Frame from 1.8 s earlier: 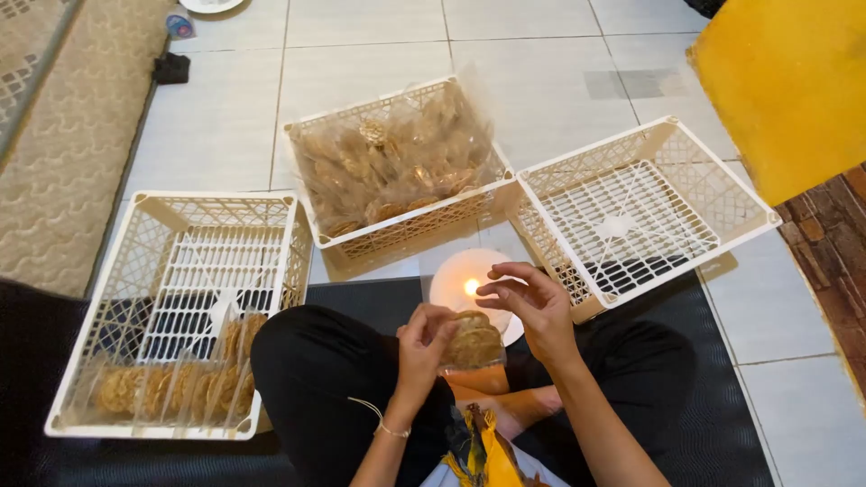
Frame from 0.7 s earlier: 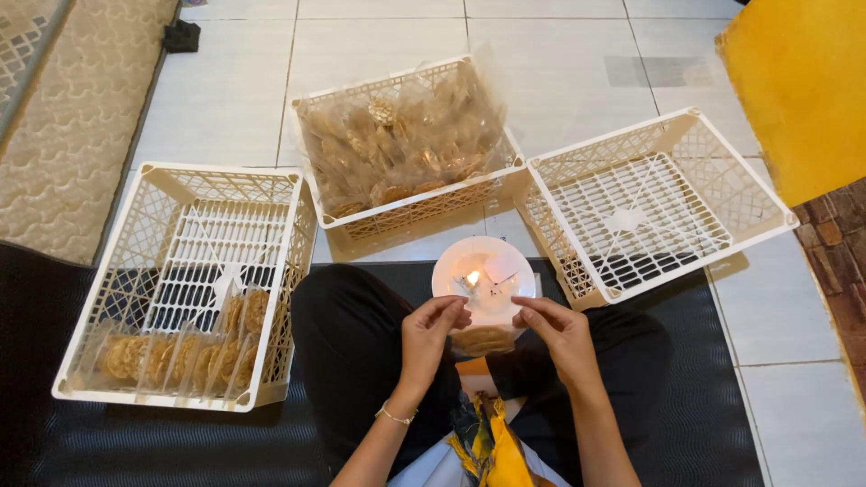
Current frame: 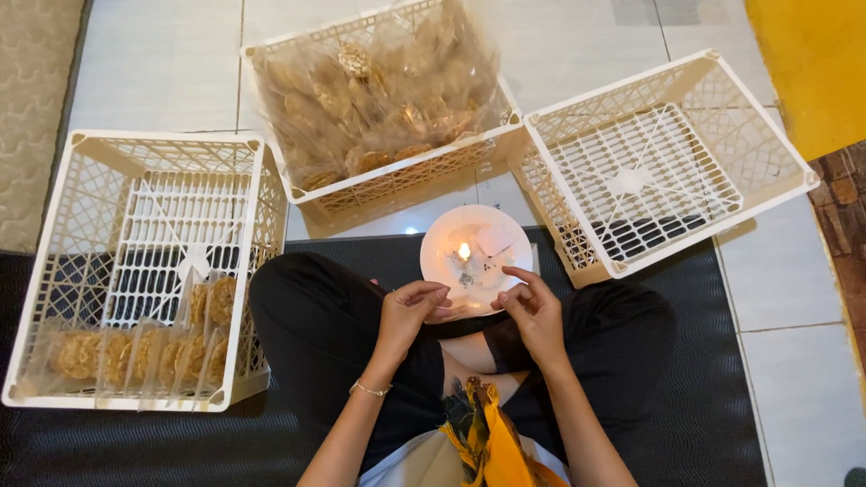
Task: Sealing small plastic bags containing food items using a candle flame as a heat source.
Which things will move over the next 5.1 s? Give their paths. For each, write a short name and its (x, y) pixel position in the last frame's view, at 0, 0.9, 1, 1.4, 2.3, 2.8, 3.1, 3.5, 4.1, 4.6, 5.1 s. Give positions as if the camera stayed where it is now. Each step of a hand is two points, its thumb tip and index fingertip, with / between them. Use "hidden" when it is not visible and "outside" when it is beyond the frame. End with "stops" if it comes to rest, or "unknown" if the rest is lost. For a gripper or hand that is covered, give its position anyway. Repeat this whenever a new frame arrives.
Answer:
left hand: (444, 292)/(445, 287) (441, 274)/(449, 271) (441, 276)/(447, 270) (448, 283)/(451, 274) (479, 280)/(475, 280) stops
right hand: (501, 297)/(504, 268) (490, 300)/(493, 280) (489, 297)/(492, 278) (491, 288)/(490, 281) (486, 288)/(485, 276) (504, 279)/(493, 269) (505, 282)/(494, 273) (492, 287)/(492, 280) (504, 280)/(492, 285) (490, 285)/(485, 291) (508, 279)/(490, 285)

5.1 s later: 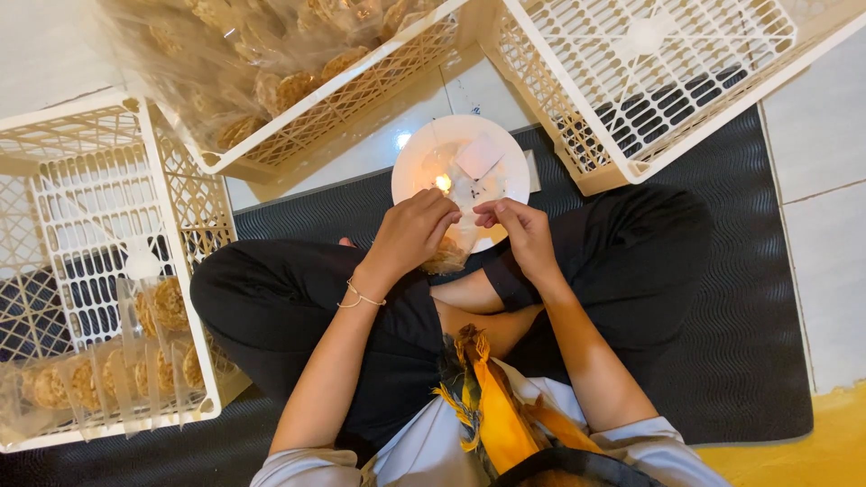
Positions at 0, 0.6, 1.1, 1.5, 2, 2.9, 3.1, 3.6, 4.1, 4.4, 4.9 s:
left hand: (455, 213)/(451, 221) (458, 217)/(456, 222) (449, 213)/(452, 220) (446, 211)/(450, 218) (442, 209)/(446, 215) (430, 204)/(432, 213) (427, 202)/(430, 211) (423, 202)/(428, 208) (414, 205)/(416, 214) (394, 187)/(397, 193) (469, 220)/(464, 221)
right hand: (498, 204)/(476, 213) (467, 221)/(465, 218) (472, 217)/(468, 215) (476, 214)/(473, 212) (483, 213)/(479, 209) (489, 209)/(486, 205) (489, 208)/(486, 205) (490, 208)/(486, 205) (486, 212)/(483, 214) (488, 214)/(485, 216) (475, 219)/(473, 222)

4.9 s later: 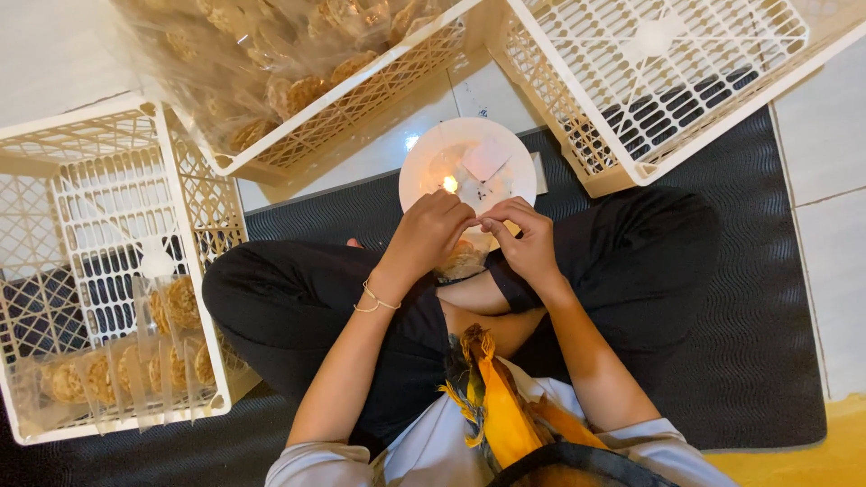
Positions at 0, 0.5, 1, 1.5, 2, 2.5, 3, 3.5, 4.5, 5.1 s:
left hand: (476, 218)/(470, 220) (452, 216)/(449, 217) (438, 212)/(435, 214) (421, 195)/(418, 200) (468, 215)/(459, 220) (461, 214)/(454, 225) (453, 215)/(452, 234) (459, 218)/(457, 236) (462, 235)/(461, 227) (460, 224)/(461, 223)
right hand: (481, 217)/(479, 221) (486, 213)/(482, 218) (495, 207)/(490, 211) (492, 213)/(488, 216) (480, 218)/(476, 220) (483, 223)/(475, 208) (476, 230)/(469, 216) (470, 237)/(467, 219) (473, 228)/(472, 226) (481, 219)/(476, 214)

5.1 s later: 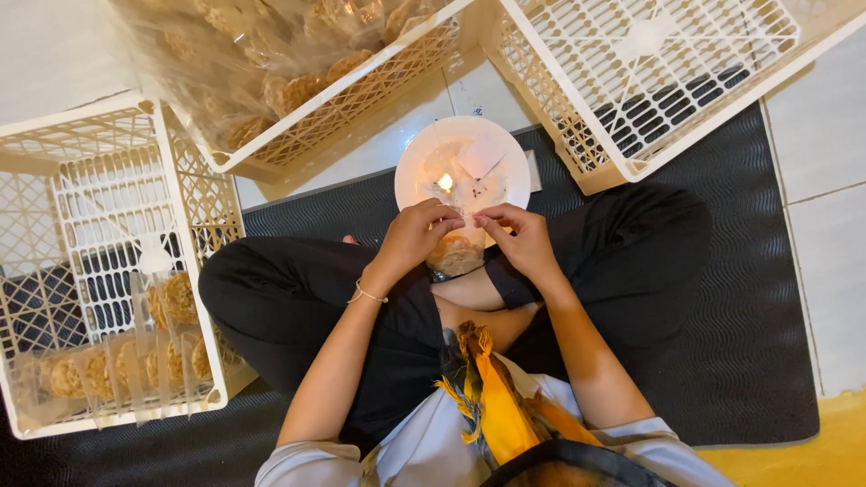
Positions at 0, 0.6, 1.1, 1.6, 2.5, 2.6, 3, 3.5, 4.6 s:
left hand: (458, 226)/(459, 225) (436, 218)/(438, 213) (419, 217)/(425, 213) (444, 218)/(441, 205) (450, 212)/(449, 215) stops
right hand: (479, 221)/(474, 216) (486, 206)/(481, 206) (487, 203)/(482, 203) (484, 205)/(479, 204) (480, 207)/(475, 208) (482, 209)/(473, 206) (464, 223)/(465, 207) (475, 214)/(466, 212) (471, 216)/(466, 213)

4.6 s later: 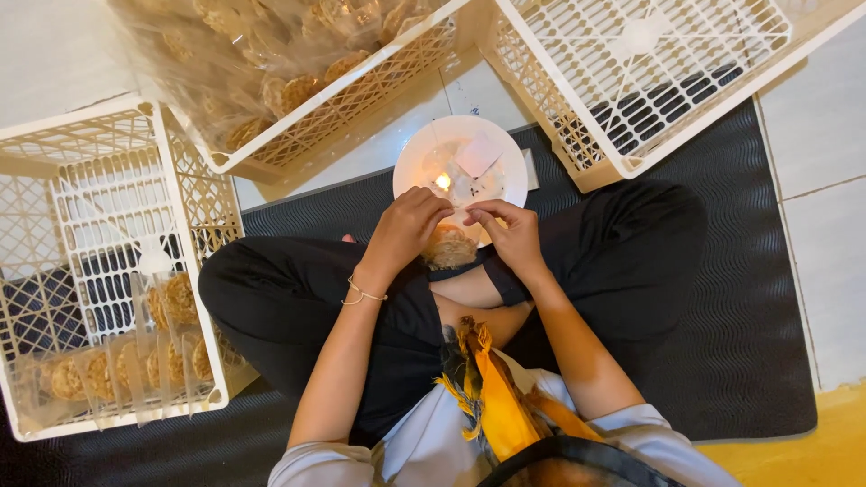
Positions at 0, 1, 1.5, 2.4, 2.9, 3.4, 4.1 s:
small clear plastic bag of round crackers: (451, 243) (457, 239) (457, 238) (460, 237) (450, 238) (448, 231) (432, 252)
left hand: (448, 210)/(448, 209) (431, 199)/(431, 202) (427, 196)/(429, 198) (433, 205)/(431, 201) (417, 201)/(420, 199) (415, 198)/(419, 199) (376, 207)/(385, 212)
right hand: (470, 212)/(465, 209) (489, 198)/(480, 201) (492, 198)/(483, 199) (496, 197)/(488, 197) (493, 200)/(491, 189) (484, 198)/(480, 201) (446, 191)/(443, 196)

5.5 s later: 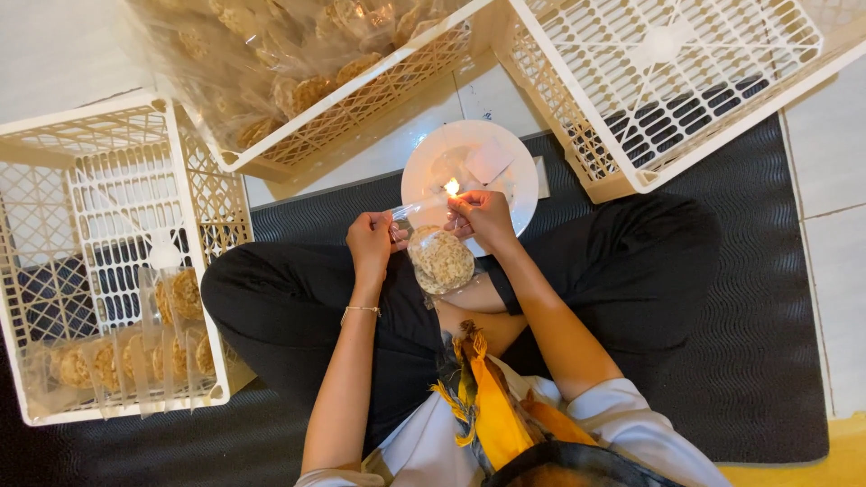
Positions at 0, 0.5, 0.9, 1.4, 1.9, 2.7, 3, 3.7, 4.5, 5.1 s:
small clear plastic bag of round crackers: (440, 257) (440, 254) (440, 252) (442, 251) (445, 250) (438, 248) (434, 249) (430, 257) (422, 257) (421, 256)
right hand: (449, 198)/(449, 205) (450, 197)/(452, 204) (454, 196)/(456, 204) (459, 198)/(458, 205) (466, 195)/(464, 202) (457, 202)/(457, 205) (454, 207)/(454, 206) (460, 219)/(460, 218) (457, 224)/(457, 210) (446, 231)/(446, 229)

